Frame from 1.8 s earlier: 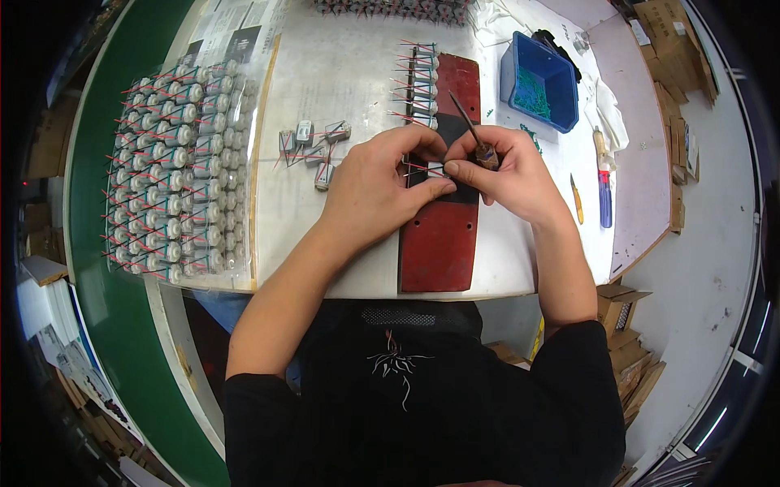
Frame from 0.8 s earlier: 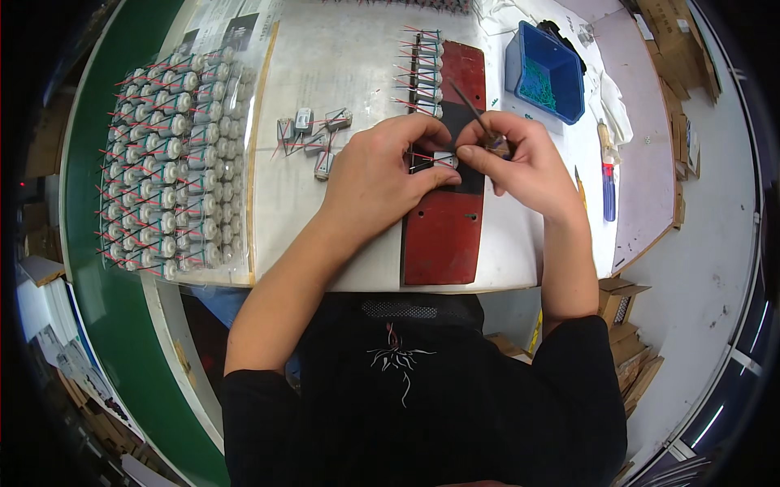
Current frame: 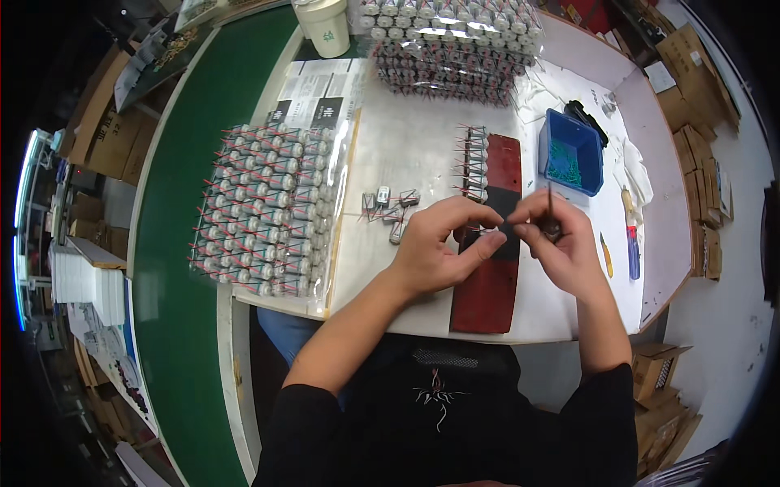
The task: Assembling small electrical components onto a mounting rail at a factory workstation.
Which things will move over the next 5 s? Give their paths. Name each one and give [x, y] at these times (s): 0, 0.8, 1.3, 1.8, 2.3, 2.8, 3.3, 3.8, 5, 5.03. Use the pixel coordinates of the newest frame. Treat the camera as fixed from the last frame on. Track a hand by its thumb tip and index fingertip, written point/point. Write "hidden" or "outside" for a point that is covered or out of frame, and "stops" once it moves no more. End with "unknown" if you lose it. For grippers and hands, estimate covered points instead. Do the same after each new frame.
wooden-handled screwdriver: [551, 215] [542, 209] [521, 205] [519, 204] [517, 204] [511, 204] [521, 206] [524, 232] [506, 229] [506, 229]
left hand: [496, 241]/[495, 224] [494, 233]/[490, 223] [488, 243]/[484, 207] [485, 240]/[479, 213] unknown
right hand: [518, 231]/[516, 222] [504, 222]/[506, 214] [498, 226]/[500, 223] [496, 229]/[499, 225] [496, 227]/[498, 222] [494, 229]/[499, 224] [494, 229]/[500, 225] [524, 235]/[536, 232] [502, 227]/[529, 237] [502, 226]/[529, 237]

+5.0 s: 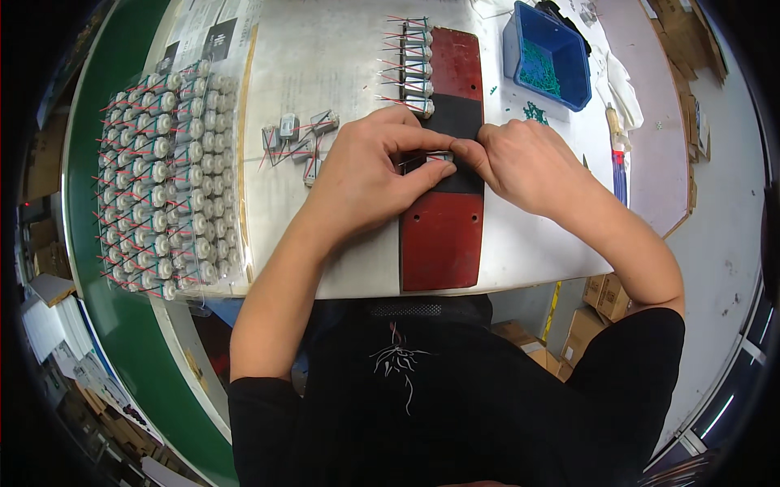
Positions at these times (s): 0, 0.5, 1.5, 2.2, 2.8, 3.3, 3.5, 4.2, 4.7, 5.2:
wooden-handled screwdriver: [463, 151] [463, 160] [461, 163] [464, 160] [477, 157] [479, 148] [455, 157] [520, 127] [517, 135] [524, 166]
small silver motor with wires: [439, 158] [437, 162] [439, 158] [441, 154] [442, 156] [435, 135] [426, 132] [420, 126] stops
small silver motor with wires: [324, 123] [324, 123] [324, 123] [324, 123] [331, 119] [336, 116] [336, 115] [426, 168] [426, 164] hidden
left hand: [442, 169]/[449, 145] [442, 171]/[446, 147] [442, 175]/[444, 148] [441, 158]/[446, 146] [349, 107]/[354, 82] [335, 134]/[333, 96] [339, 126]/[336, 87] [420, 186]/[440, 152] [413, 179]/[427, 141] [443, 207]/[447, 188]
right hand: [459, 148]/[495, 159] [453, 161]/[494, 169] [458, 159]/[495, 183] [457, 160]/[496, 181] [453, 170]/[449, 140] [458, 149]/[462, 136] [452, 151]/[447, 139] [519, 146]/[528, 135] [519, 150]/[524, 139] [465, 182]/[463, 172]

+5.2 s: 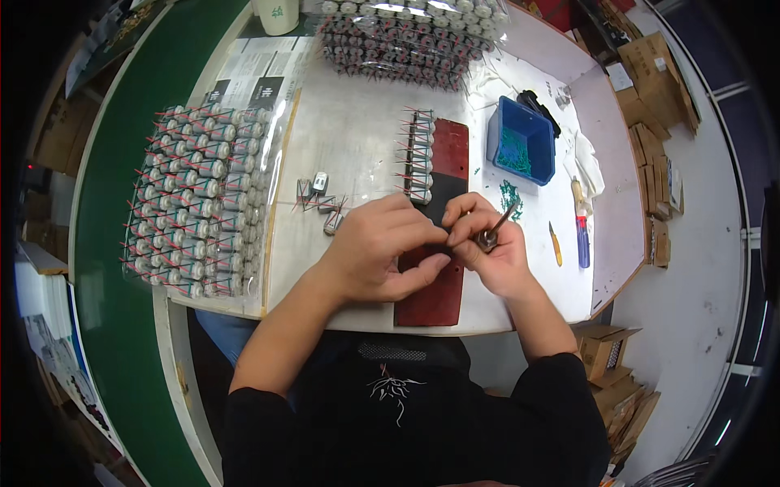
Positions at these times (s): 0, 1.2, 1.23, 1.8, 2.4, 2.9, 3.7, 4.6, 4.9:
wooden-handled screwdriver: [496, 226] [465, 197] [463, 198] [452, 200] [450, 202] [478, 194] [452, 217] [460, 213] [458, 211]
left hand: [434, 256]/[438, 241] [412, 239]/[417, 229] [412, 239]/[417, 229] [412, 236]/[415, 223] [427, 235]/[421, 217] [434, 235]/[430, 219] [430, 234]/[430, 214] [435, 230]/[432, 208] [436, 229]/[433, 208]
right hand: [452, 238]/[450, 231] [442, 222]/[443, 218] [441, 223]/[442, 219] [429, 222]/[433, 219] [432, 223]/[439, 220] [461, 211]/[470, 218] [440, 220]/[473, 218] [446, 217]/[475, 222] [448, 212]/[475, 220]

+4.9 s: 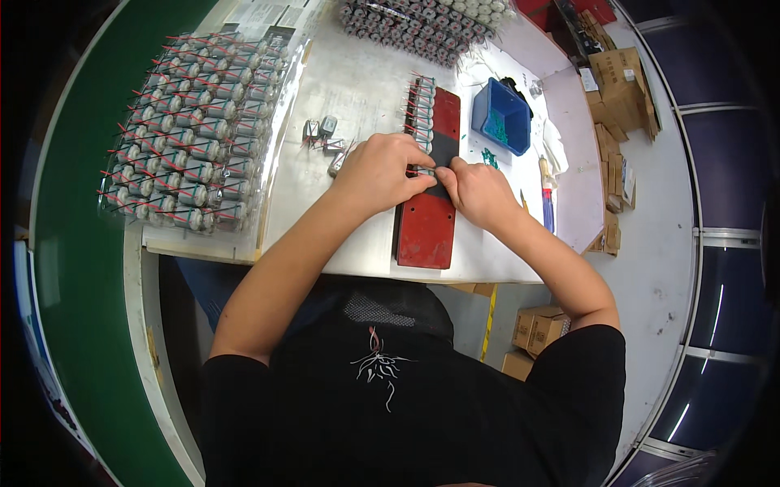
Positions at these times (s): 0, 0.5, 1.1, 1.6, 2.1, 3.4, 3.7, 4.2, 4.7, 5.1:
wooden-handled screwdriver: [444, 172] [445, 192] [357, 340] [466, 230] [516, 174] [474, 143] [462, 155] [489, 145] [492, 169] [493, 183]
small silver motor with wires: [425, 173] [422, 173] [422, 155] stops
small silver motor with wires: [327, 127] hidden hidden hidden hidden [426, 178] [431, 182] [428, 169] [435, 174] [432, 178]
left hand: [429, 183]/[426, 165] [398, 110]/[387, 108] [356, 137]/[357, 117] [360, 134]/[361, 117] [365, 140]/[381, 117] [414, 189]/[427, 169] [420, 189]/[424, 178] [409, 157]/[409, 149] [434, 191]/[433, 161] [432, 189]/[425, 152]
right hand: [435, 171]/[457, 182] [426, 183]/[435, 173] [379, 318]/[425, 317] [339, 388]/[389, 388] [496, 182]/[497, 178] [466, 157]/[471, 154] [456, 166]/[462, 163] [468, 153]/[469, 151] [452, 173]/[447, 166] [449, 176]/[446, 170]

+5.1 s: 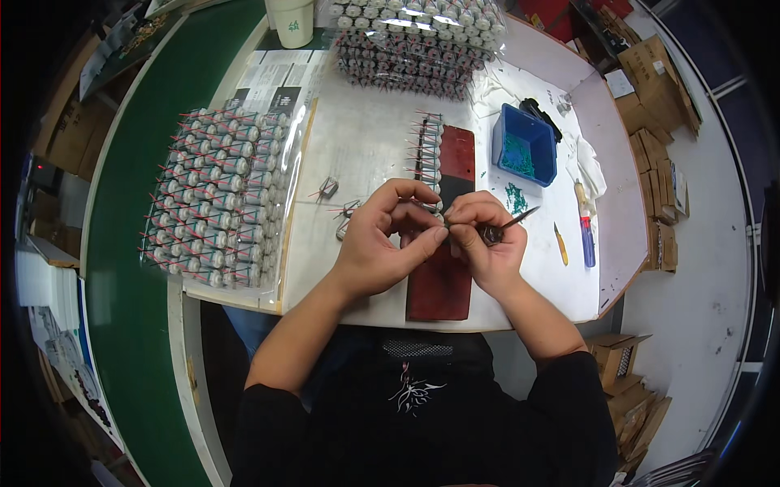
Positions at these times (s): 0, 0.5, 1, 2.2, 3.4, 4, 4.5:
wooden-handled screwdriver: [505, 225] [491, 196] [482, 203] [470, 206] [474, 207] [478, 231] [482, 217]
left hand: [440, 238]/[429, 200] [430, 240]/[439, 210] [440, 242]/[446, 216] [441, 238]/[443, 205] [450, 239]/[446, 199] [447, 241]/[443, 193] [447, 242]/[442, 194]
right hand: [456, 223]/[453, 217] [463, 214]/[462, 212] [453, 228]/[454, 224] [455, 227]/[457, 224] [455, 229]/[463, 229] [473, 232]/[482, 232] [457, 237]/[459, 227]

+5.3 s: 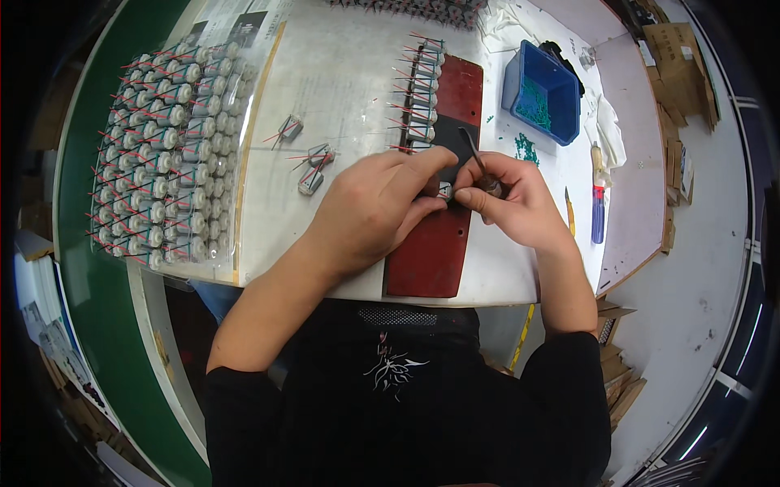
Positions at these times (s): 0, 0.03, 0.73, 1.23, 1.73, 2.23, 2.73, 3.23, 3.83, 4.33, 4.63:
wooden-handled screwdriver: [481, 168] [481, 169] [475, 158] [473, 161] [472, 159] [464, 149] [465, 150] [485, 155] [465, 186] [462, 183] [479, 187]
left hand: [434, 203]/[448, 159] [434, 200]/[449, 159] [433, 209]/[447, 168] [438, 204]/[451, 155] [437, 205]/[443, 157] [439, 201]/[444, 155] [448, 201]/[444, 150] [448, 200]/[439, 140] stops
right hand: [457, 196]/[460, 191] [455, 196]/[459, 190] [455, 189]/[457, 188] [454, 192]/[458, 192] [455, 190]/[460, 191] [451, 184]/[458, 183] [452, 183]/[462, 181] [460, 183]/[476, 187] [458, 186]/[487, 191] [459, 183]/[487, 187] [472, 190]/[487, 194]

